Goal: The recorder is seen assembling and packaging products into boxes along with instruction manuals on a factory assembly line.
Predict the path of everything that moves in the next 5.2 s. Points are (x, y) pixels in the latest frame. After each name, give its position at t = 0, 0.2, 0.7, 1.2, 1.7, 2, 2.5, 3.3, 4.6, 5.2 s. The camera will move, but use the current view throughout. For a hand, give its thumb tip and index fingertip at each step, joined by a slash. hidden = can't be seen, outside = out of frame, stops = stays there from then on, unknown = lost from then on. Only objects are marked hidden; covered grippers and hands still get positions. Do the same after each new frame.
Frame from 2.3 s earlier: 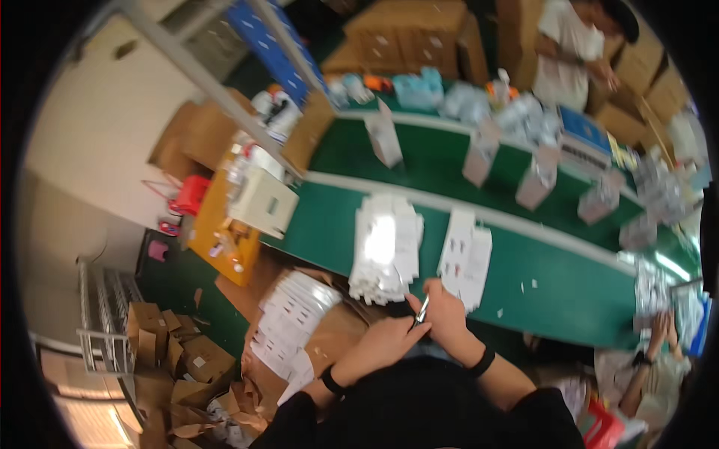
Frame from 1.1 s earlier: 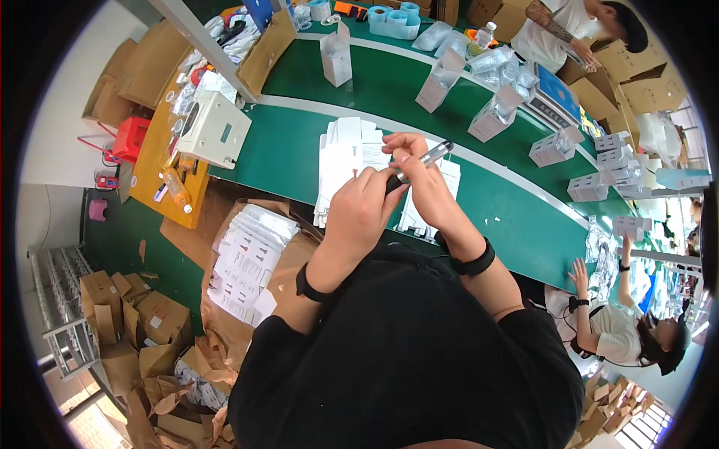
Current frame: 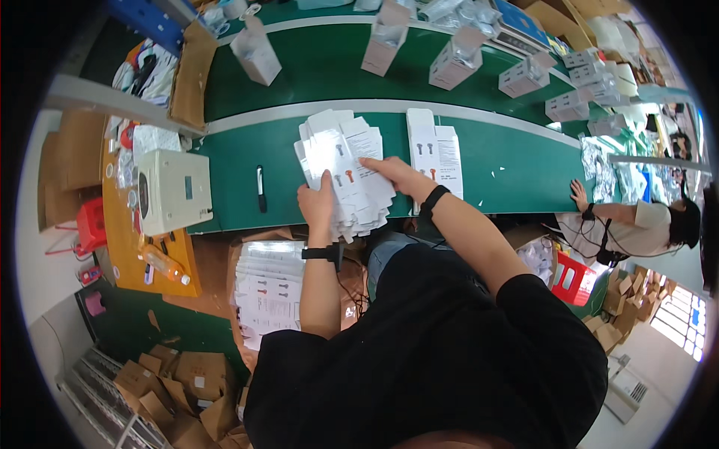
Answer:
stack of flat white cartons: (344, 174) (343, 175) (452, 136) (486, 156) (478, 147) stops
white product box: hidden hidden hidden hidden (521, 166) (560, 178) (583, 185) (599, 185) (573, 193) (567, 175)
left hand: (330, 171)/(310, 184) (328, 169)/(315, 184) (480, 168)/(449, 142) (486, 177)/(496, 152) (472, 178)/(492, 166) (512, 174)/(522, 155) (531, 172)/(533, 148) (573, 161)/(562, 146) (562, 192)/(572, 183) (543, 194)/(556, 166)
right hand: (360, 163)/(370, 171) (356, 167)/(360, 177) (493, 155)/(495, 144) (522, 191)/(530, 183) (511, 196)/(508, 193) (533, 210)/(540, 197) (537, 203)/(576, 156) (601, 181)/(601, 163) (570, 200)/(567, 178) (559, 190)/(571, 160)

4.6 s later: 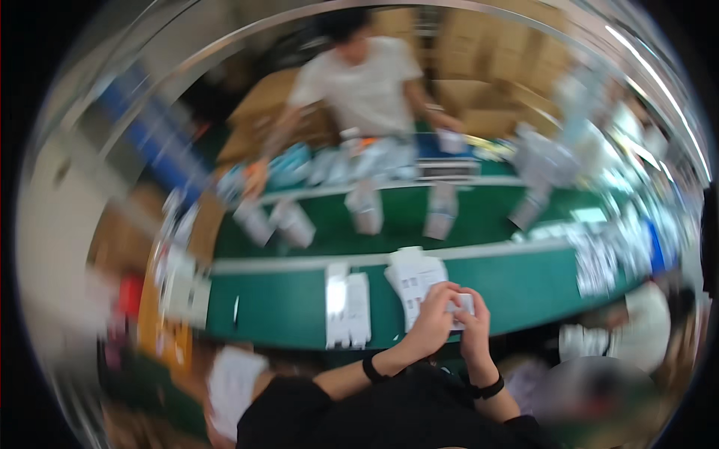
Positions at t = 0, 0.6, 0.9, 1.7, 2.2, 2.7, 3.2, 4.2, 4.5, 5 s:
white product box: (458, 309) (458, 293) (522, 282) (554, 276) stops
white product box: hidden hidden hidden (428, 303) (434, 302) (455, 314) (457, 319) (523, 294) stops
white product box: hidden hidden hidden hidden hidden hidden hidden (458, 315) (435, 308) (457, 311)
left hand: (441, 312)/(449, 299) (427, 320)/(425, 289) (416, 322)/(428, 301) (420, 309)/(416, 278) (424, 310)/(424, 284) (449, 306)/(457, 286) (441, 325)/(451, 294) (428, 320)/(433, 286) (413, 305)/(413, 274) (442, 328)/(440, 290)
right hand: (458, 317)/(454, 295) (447, 311)/(457, 274) (520, 306)/(536, 292) (417, 319)/(444, 276) (435, 301)/(435, 277) (461, 309)/(462, 286) (454, 328)/(468, 301) (419, 333)/(468, 280) (407, 336)/(438, 281) (452, 310)/(451, 285)

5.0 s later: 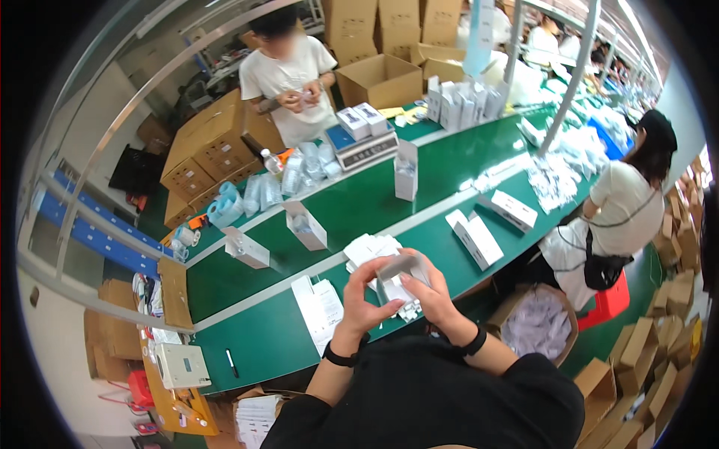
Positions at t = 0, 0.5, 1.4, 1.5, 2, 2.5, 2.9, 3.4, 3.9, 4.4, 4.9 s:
white product box: (402, 277) (374, 288) (397, 264) (427, 251) (458, 243) stops
white product box: hidden hidden hidden hidden (389, 264) (382, 272) (392, 266) (401, 266) (410, 274) (449, 242) (446, 244)
left hand: (402, 299)/(385, 263) (406, 279)/(405, 257) (399, 289)/(391, 264) (383, 278)/(374, 260) (401, 295)/(408, 281) (373, 286)/(350, 258) (378, 280)/(368, 256) (394, 274)/(396, 257) (412, 291)/(399, 260) (411, 310)/(411, 281) (396, 298)/(396, 281)
right hand: (406, 277)/(398, 254) (422, 273)/(411, 253) (428, 287)/(441, 252) (445, 275)/(458, 249) (432, 306)/(437, 289) (382, 311)/(391, 249) (393, 272)/(385, 249) (408, 265)/(402, 246) (410, 280)/(413, 254) (460, 274)/(468, 257) (407, 307)/(421, 262)

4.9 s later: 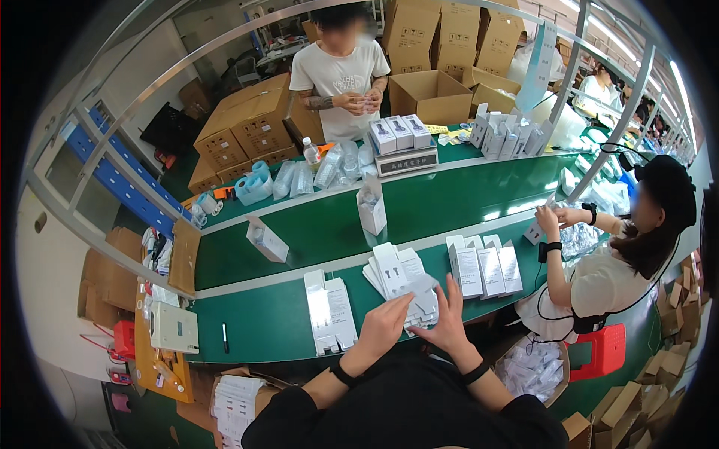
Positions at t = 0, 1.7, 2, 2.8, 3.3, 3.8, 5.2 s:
white product box: (417, 299) (393, 321) (417, 314) (441, 297) (471, 267) (481, 261) (481, 261)
left hand: (406, 313)/(410, 296) (405, 300)/(398, 275) (411, 294)/(411, 276) (427, 313)/(421, 283) (415, 331)/(419, 301) (403, 326)/(417, 310) (412, 303)/(409, 281)
right hand: (414, 324)/(438, 283) (413, 297)/(413, 275) (422, 296)/(422, 277) (428, 299)/(433, 279) (461, 293)/(473, 272) (443, 327)/(449, 305) (418, 294)/(420, 268)

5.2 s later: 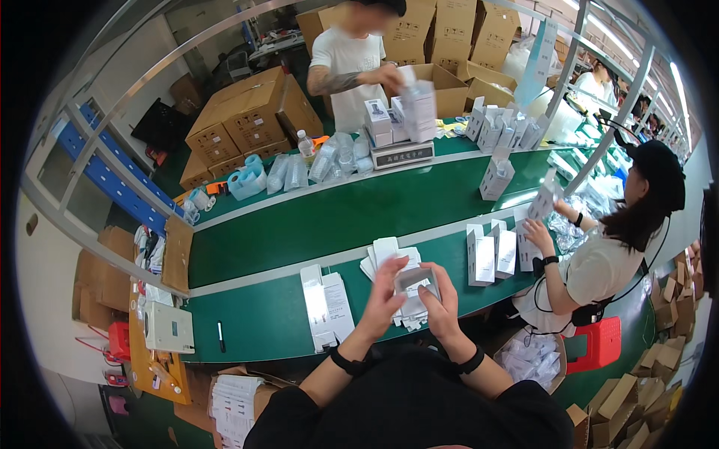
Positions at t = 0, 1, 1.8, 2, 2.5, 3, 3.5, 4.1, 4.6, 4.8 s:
white product box: (416, 287) (422, 295) (420, 278) (473, 257) (484, 259) stops
white product box: hidden hidden hidden hidden (403, 283) (408, 281) (410, 297) (391, 295) (385, 297) (388, 307)
left hand: (415, 297)/(411, 275) (417, 290)/(425, 276) (420, 313)/(416, 277) (412, 324)/(413, 292) (398, 330)/(410, 314) (395, 318)/(409, 302) (386, 309)/(393, 288) (381, 303)/(359, 271) (389, 299)/(389, 279) (388, 308)/(392, 290)
right hand: (421, 288)/(423, 261) (430, 291)/(426, 274) (434, 302)/(443, 278) (461, 291)/(474, 274) (440, 316)/(449, 304) (429, 328)/(437, 310) (398, 324)/(423, 262) (391, 321)/(398, 276) (397, 299)/(400, 276) (400, 308)/(401, 288)

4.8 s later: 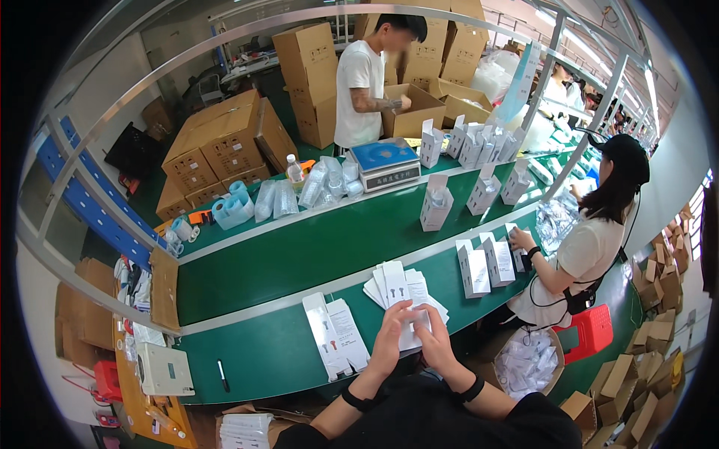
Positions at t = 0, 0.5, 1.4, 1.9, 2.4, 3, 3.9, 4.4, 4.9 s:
white product box: (412, 327) (421, 335) (474, 271) stops
white product box: hidden hidden (402, 301) (422, 307) (399, 286) (429, 296) (434, 313) (429, 318) (438, 273)
left hand: (408, 327)/(410, 310) (417, 343)/(414, 323) (405, 333)/(423, 328) (411, 320)/(411, 293) (404, 307)/(386, 271) (430, 293)/(430, 275) (435, 334)/(421, 296) (434, 343)/(420, 304) (395, 317)/(398, 293)
right hand: (418, 326)/(416, 307) (422, 340)/(421, 319) (452, 327)/(460, 315) (421, 328)/(440, 286) (415, 313)/(425, 267) (447, 294)/(443, 275) (452, 315)/(446, 293) (446, 323)/(446, 298) (438, 302)/(450, 282)

